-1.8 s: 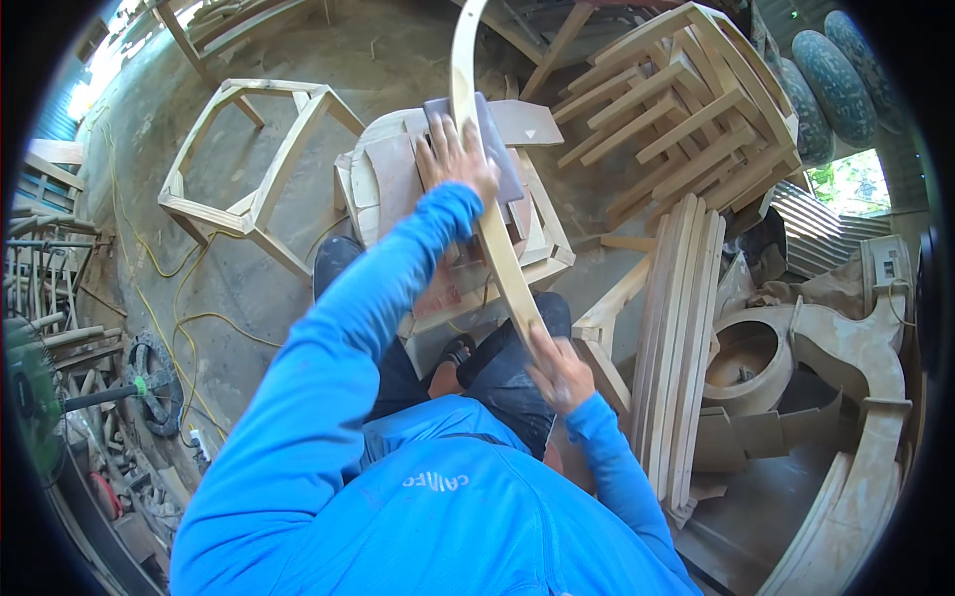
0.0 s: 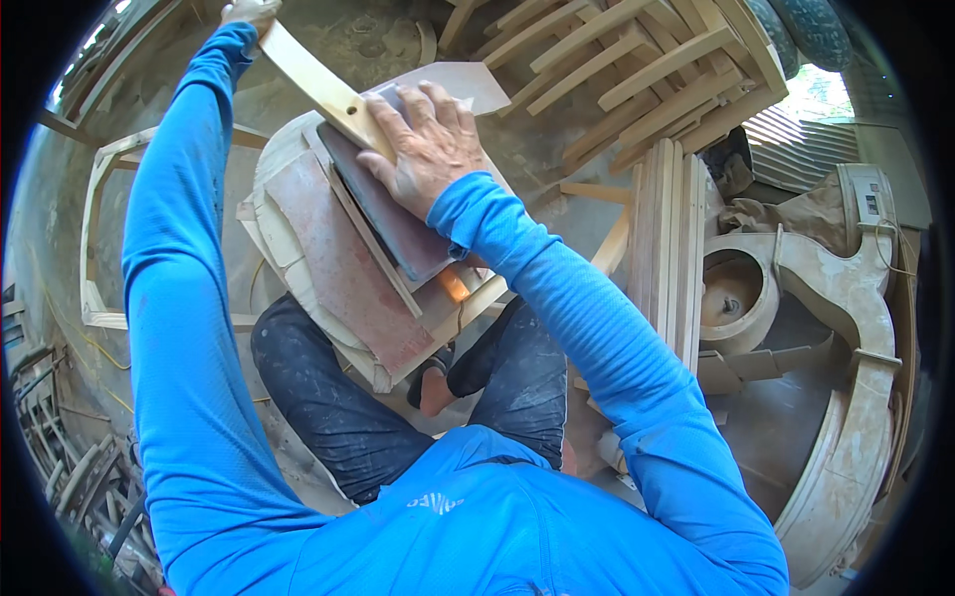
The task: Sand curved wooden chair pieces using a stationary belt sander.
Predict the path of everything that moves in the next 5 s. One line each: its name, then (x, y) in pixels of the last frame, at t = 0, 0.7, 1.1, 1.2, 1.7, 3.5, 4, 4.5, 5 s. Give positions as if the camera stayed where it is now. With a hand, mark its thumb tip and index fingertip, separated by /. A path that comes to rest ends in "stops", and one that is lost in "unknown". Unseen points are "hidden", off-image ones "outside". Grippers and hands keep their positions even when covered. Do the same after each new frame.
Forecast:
long curved pale wooden chair piece: (281, 48) (354, 158) (284, 89) (284, 59) (229, 37) (291, 114) (335, 195) (435, 310) (471, 383)
left hand: (180, 5)/outside (349, 88)/(321, 39) (328, 19)/outside outside outside (245, 20)/(254, 17) (267, 61)/(234, 29) (389, 210)/(338, 147) (388, 227)/(345, 164)
right hand: (293, 171)/(300, 104) (461, 348)/(479, 300) (420, 260)/(441, 206) (376, 211)/(397, 154) (311, 167)/(339, 109) (459, 307)/(448, 258) (499, 357)/(508, 304) (530, 418)/(525, 380) (585, 462)/(585, 443)

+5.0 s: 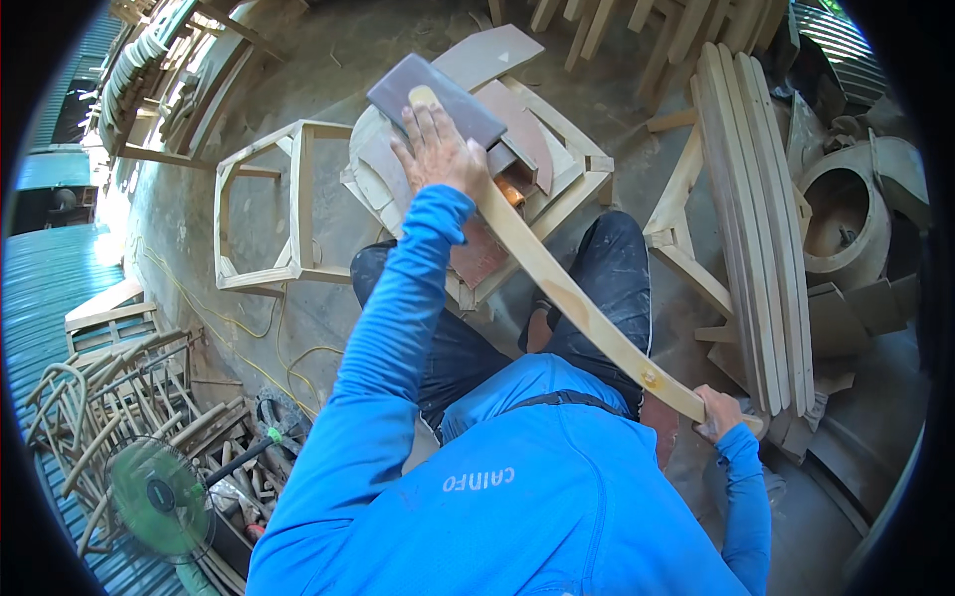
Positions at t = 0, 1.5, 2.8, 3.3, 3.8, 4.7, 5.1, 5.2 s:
long curved pale wooden chair piece: (555, 283) (561, 286) (551, 274) (523, 213) (534, 226) (488, 178) (465, 153) (455, 141)
left hand: (470, 144)/(428, 104) (486, 155)/(442, 119) unknown
right hand: (694, 424)/(696, 398) (702, 433)/(701, 404) (691, 402)/(693, 360) (658, 335)/(642, 300) (656, 366)/(645, 330) (588, 313)/(572, 259) (562, 276)/(538, 220) (548, 259)/(523, 203)

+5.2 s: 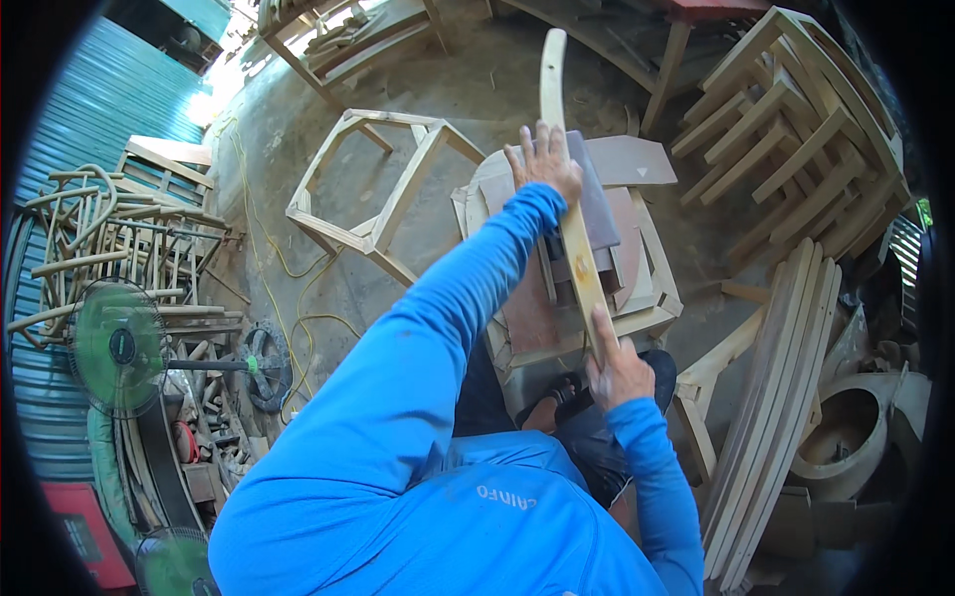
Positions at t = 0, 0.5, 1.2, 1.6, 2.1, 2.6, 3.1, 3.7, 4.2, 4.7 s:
long curved pale wooden chair piece: (573, 223) (573, 234) (544, 169) (571, 245) (554, 174) (539, 115) (529, 86) (543, 169) (559, 277) outside
left hand: (573, 163)/(552, 126) (580, 212)/(557, 165) (546, 124)/(525, 92) (578, 207)/(551, 163) (556, 135)/(530, 101) (541, 80)/(524, 53) (528, 57)/(507, 52) (542, 127)/(506, 106) (565, 236)/(522, 201) (576, 192)/(572, 133)
right hand: (594, 361)/(600, 307) (589, 370)/(601, 317) (601, 362)/(614, 322) (606, 420)/(622, 384) (594, 325)/(600, 293) (572, 233)/(567, 194) (550, 160)/(546, 132) (601, 304)/(588, 267) (572, 465)/(592, 432) (603, 438)/(645, 416)

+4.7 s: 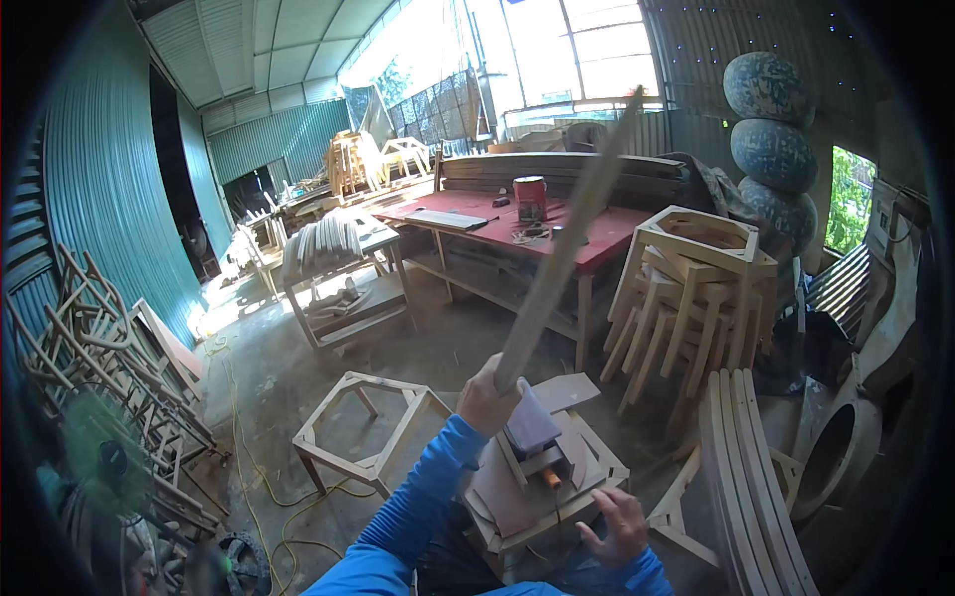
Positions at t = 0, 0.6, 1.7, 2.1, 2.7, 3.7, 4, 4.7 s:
long curved pale wooden chair piece: (560, 261) (578, 488) (570, 523) (565, 521) (561, 510) (566, 508) (557, 491) (553, 480)
left hand: (519, 385)/(513, 361) (591, 509)/(612, 503) (537, 434)/(521, 409) (526, 424)/(513, 396) (520, 414)/(505, 390) (526, 424)/(512, 396) (506, 384)/(496, 361) (525, 411)/(511, 385)
right hand: (581, 530)/(599, 496) (669, 595)/(682, 570) outside/(656, 582) outside/(642, 572) outside/(657, 577) outside/(682, 585) (634, 565)/(645, 537) (631, 573)/(621, 542)

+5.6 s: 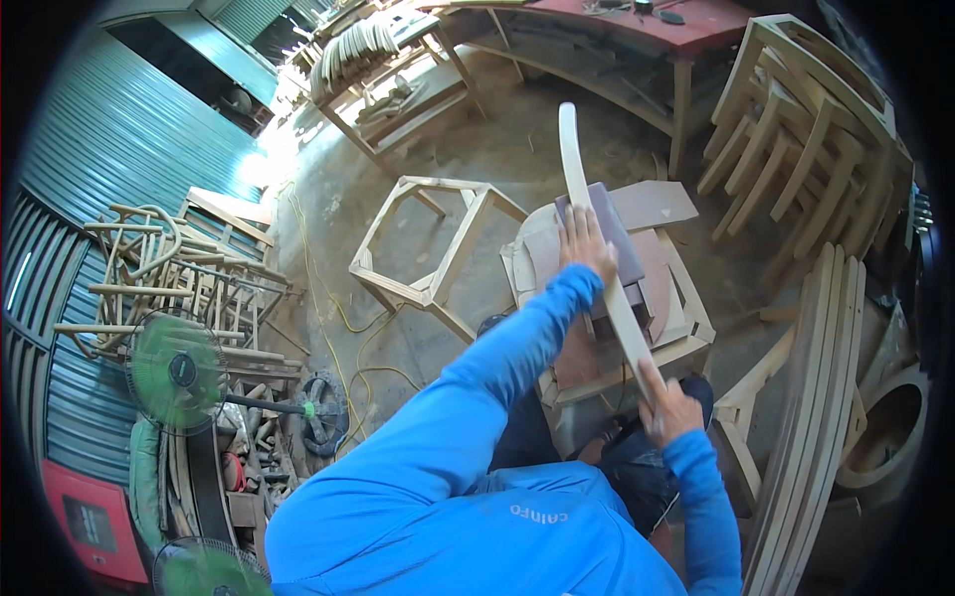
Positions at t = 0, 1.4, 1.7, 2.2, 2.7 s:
long curved pale wooden chair piece: (610, 286) (605, 261) (623, 328) (608, 246) (595, 221)
left hand: (611, 247)/(586, 208) (615, 254)/(596, 215) (624, 281)/(607, 240) (605, 203)/(590, 167) (590, 178)/(573, 151)
right hand: (645, 407)/(646, 359) (628, 400)/(637, 348) (652, 497)/(667, 461) (647, 424)/(655, 381) (626, 350)/(634, 304)

